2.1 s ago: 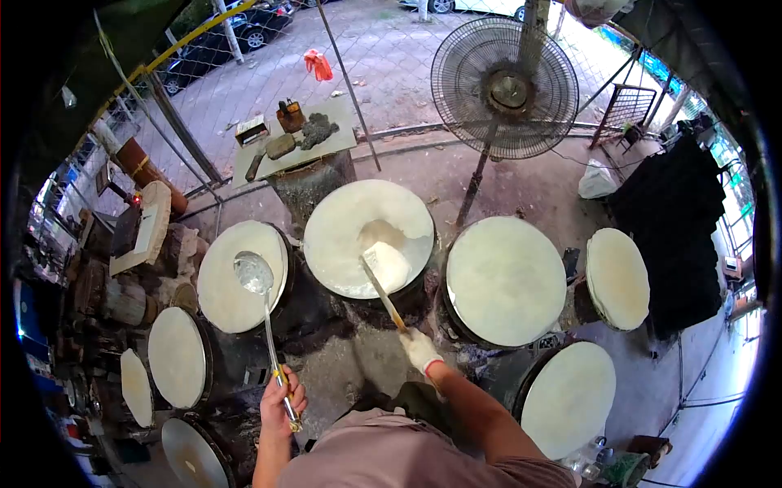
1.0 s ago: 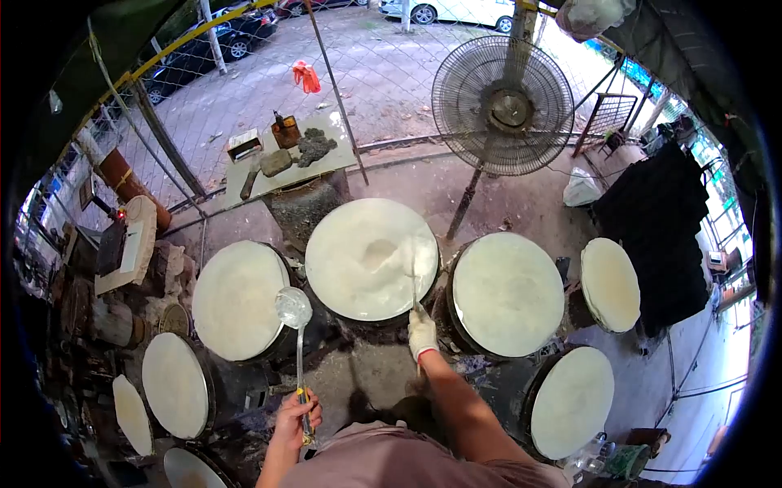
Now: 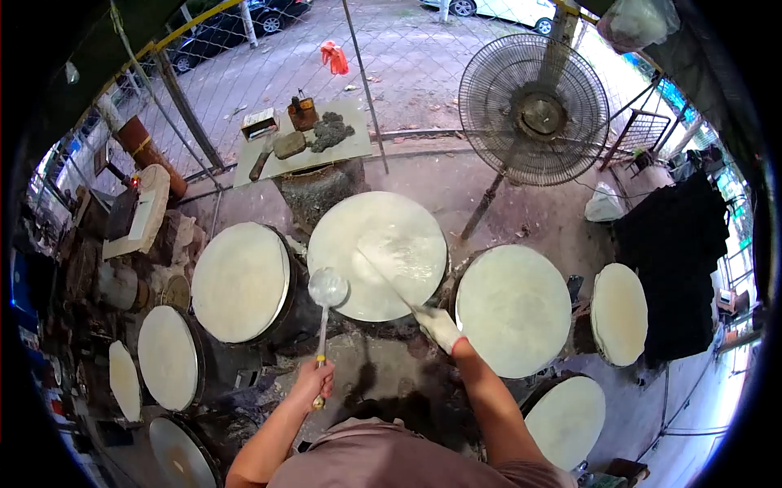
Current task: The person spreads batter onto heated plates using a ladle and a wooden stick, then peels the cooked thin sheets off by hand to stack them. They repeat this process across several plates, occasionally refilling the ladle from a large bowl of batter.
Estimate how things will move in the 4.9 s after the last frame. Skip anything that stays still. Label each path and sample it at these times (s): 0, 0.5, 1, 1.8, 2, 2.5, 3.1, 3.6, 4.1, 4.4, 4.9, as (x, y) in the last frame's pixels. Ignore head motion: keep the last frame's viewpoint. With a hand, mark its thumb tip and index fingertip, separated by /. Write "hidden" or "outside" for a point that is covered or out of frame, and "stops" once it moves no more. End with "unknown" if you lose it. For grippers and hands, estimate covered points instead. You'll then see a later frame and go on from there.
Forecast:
metal ladle with yellow handle: (324, 327) (328, 309) (297, 375) (233, 445) (216, 449) (205, 458) outside outside outside outside outside
long wooden spreading stick: (393, 288) (414, 284) (418, 305) (234, 430) (217, 424) (202, 415) (201, 429) outside (170, 459) (173, 443) (185, 470)
left hand: (333, 367)/(328, 368) (327, 352)/(328, 355) (309, 404)/(306, 411) (256, 462)/(262, 472) (235, 462)/(241, 472) (222, 470)/(225, 477) outside outside outside outside outside
right hand: (418, 315)/(413, 313) (420, 331)/(418, 322) (416, 333)/(415, 324) (281, 437)/(275, 432) (261, 442)/(259, 435) (237, 443)/(237, 434) (233, 444)/(229, 435) (224, 484)/(233, 481) (181, 464)/(183, 461) (191, 456)/(192, 453) (194, 467)/(198, 462)

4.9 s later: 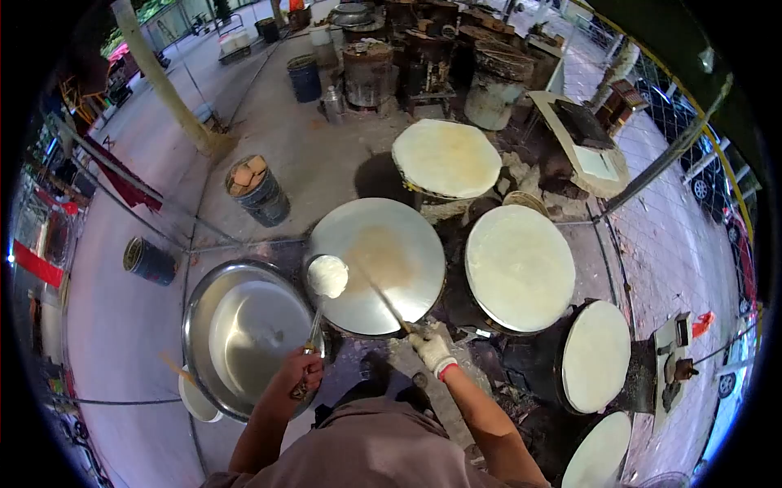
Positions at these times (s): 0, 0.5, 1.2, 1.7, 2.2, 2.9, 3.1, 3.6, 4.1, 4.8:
metal ladle with yellow handle: (316, 320) (356, 329) (396, 249) (360, 231) (323, 229) (296, 260) (294, 271) (265, 267) (248, 310) (254, 362)
long wooden spreading stick: (389, 303) (453, 291) (433, 285) (398, 263) (406, 253) (386, 239) (344, 246) (379, 237) (348, 262) (388, 261)
left hand: (317, 358)/(314, 357) (350, 368)/(348, 369) (380, 294)/(378, 281) (335, 275)/(337, 260) (297, 264)/(304, 246) (261, 298)/(270, 281) (265, 314)/(269, 294) (276, 326)/(271, 313) (272, 354)/(276, 344) (282, 387)/(281, 380)
right hand: (415, 336)/(416, 334) (455, 339)/(461, 328) (431, 329)/(440, 319) (396, 296)/(404, 289) (399, 281)/(402, 275) (395, 276)/(396, 271) (373, 278)/(373, 271) (395, 262)/(392, 260) (392, 272)/(388, 270) (419, 250)/(415, 252)

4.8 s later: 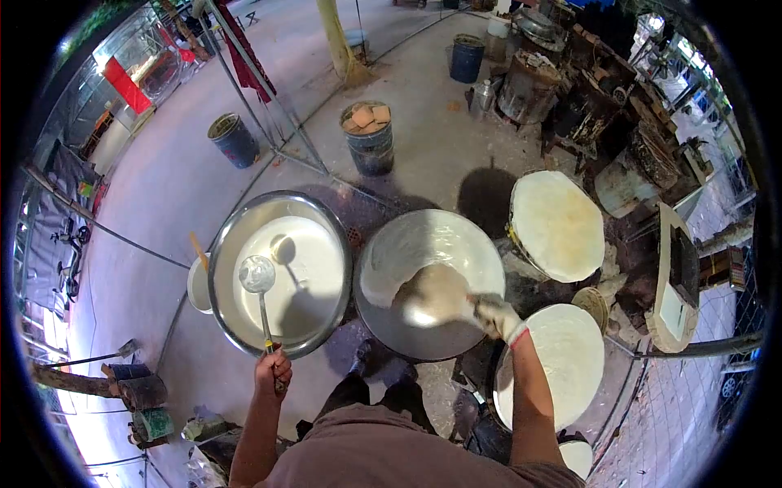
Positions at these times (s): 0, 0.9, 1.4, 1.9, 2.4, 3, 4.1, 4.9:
metal ladle with yellow handle: (264, 315) (272, 339) (236, 329) (207, 324) (215, 334) (277, 373) (307, 370) (296, 345)
long wooden spreading stick: (446, 299) (457, 286) (360, 339) (349, 321) (387, 360) (409, 375) (479, 322) (448, 356)
left hand: (276, 351)/(279, 344) (280, 376)/(284, 369) (231, 356)/(238, 355) (200, 353)/(205, 353) (205, 361)/(211, 360) (271, 409)/(278, 406) (296, 410)/(302, 405) (282, 384)/(287, 379)
right hand: (480, 309)/(475, 307) (473, 321)/(470, 315) (354, 375)/(354, 369) (330, 345)/(336, 345) (364, 374)/(361, 374) (399, 410)/(404, 406) (472, 355)/(478, 350) (418, 388)/(426, 380)

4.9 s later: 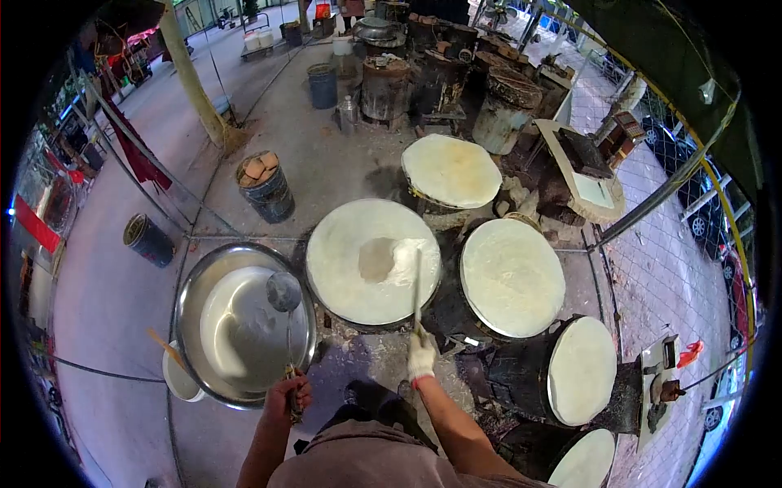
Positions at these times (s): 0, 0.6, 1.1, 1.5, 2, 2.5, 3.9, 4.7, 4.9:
metal ladle with yellow handle: (290, 335) (293, 329) (324, 344) (347, 345) (361, 330) (287, 318) hidden hidden hidden
long wooden spreading stick: (418, 296) (413, 261) (401, 284) (422, 299) (414, 311) (389, 320) outside outside outside
left hand: (295, 380)/(298, 374) (297, 374)/(301, 370) (332, 382)/(332, 378) (353, 379)/(353, 384) (371, 350)/(366, 352) (290, 361)/(290, 371) (432, 484)/(443, 479) outside outside
right hand: (411, 335)/(414, 329) (425, 292)/(429, 286) (427, 298)/(423, 291) (441, 313)/(435, 307) (423, 346)/(420, 348) (391, 347)/(393, 338) outside outside outside

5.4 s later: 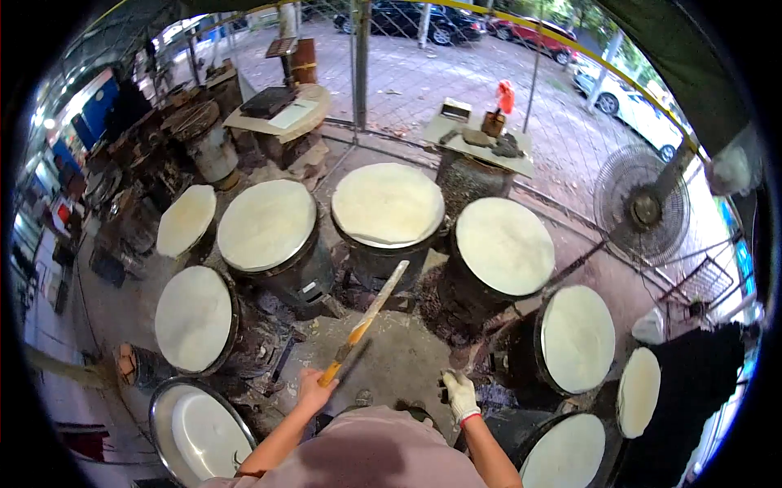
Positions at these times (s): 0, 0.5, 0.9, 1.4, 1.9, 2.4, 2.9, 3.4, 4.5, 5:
long wooden spreading stick: (364, 323) (290, 316) (290, 382) (324, 426) (328, 414) (283, 400) (249, 285) (257, 275) (404, 299) (520, 389)
thin round cooked sheet: (387, 204) (387, 204) (387, 204) (387, 204) (387, 204) (387, 204) (386, 205) (389, 187) (526, 372) (562, 466)
left hand: (338, 385)/(327, 379) (292, 380)/(287, 384) (310, 423)/(306, 428) (329, 441)/(328, 447) (336, 456)/(337, 462) (312, 430)/(314, 435) (302, 325)/(306, 330) (307, 318)/(312, 321) (387, 368)/(386, 373) (494, 436)/(489, 439)
right hand: (445, 376)/(444, 373) (411, 289)/(411, 287) (448, 302)/(449, 304) (444, 317)/(443, 322) (438, 328)/(438, 334) (436, 253)/(439, 255) (426, 193)/(434, 198) (424, 166)/(426, 171) (554, 389)/(554, 385) outside

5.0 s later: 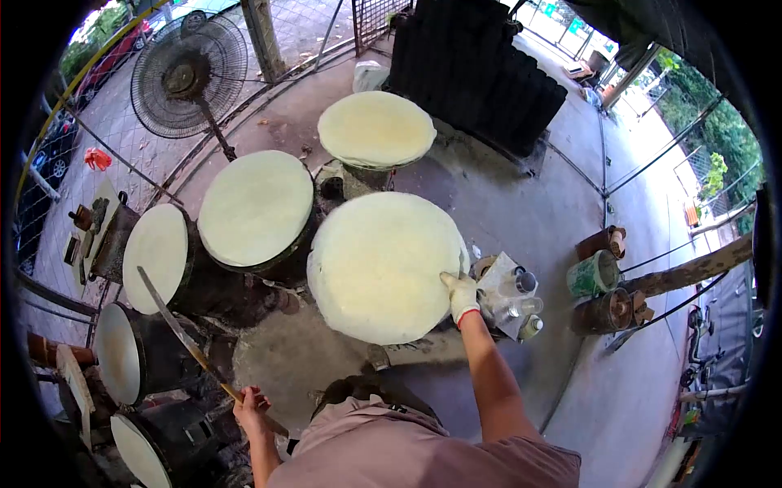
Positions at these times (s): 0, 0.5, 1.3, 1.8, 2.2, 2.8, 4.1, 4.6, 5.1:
long wooden spreading stick: (195, 351) (214, 349) (201, 360) (192, 377) (181, 384) (176, 374) (207, 448) outside outside
thin round cooked sheet: (387, 267) (394, 262) (395, 262) (394, 258) (364, 237) (365, 68) hidden hidden hidden
thin round cooked sheet: hidden hidden hidden (390, 261) (350, 250) (365, 68) hidden hidden hidden
left hand: (246, 387)/(251, 389) (268, 385)/(274, 387) (255, 395)/(260, 399) (243, 400)/(249, 402) (229, 401)/(236, 402) (224, 374)/(231, 375) (271, 469)/(280, 474) outside outside
right hand: (442, 275)/(444, 270) (455, 253)/(460, 253) (443, 218)/(454, 209) (438, 224)/(446, 223) (406, 190)/(411, 184) (380, 86)/(377, 86) (257, 452)/(253, 450) (234, 473)/(238, 470) (138, 444)/(137, 439)

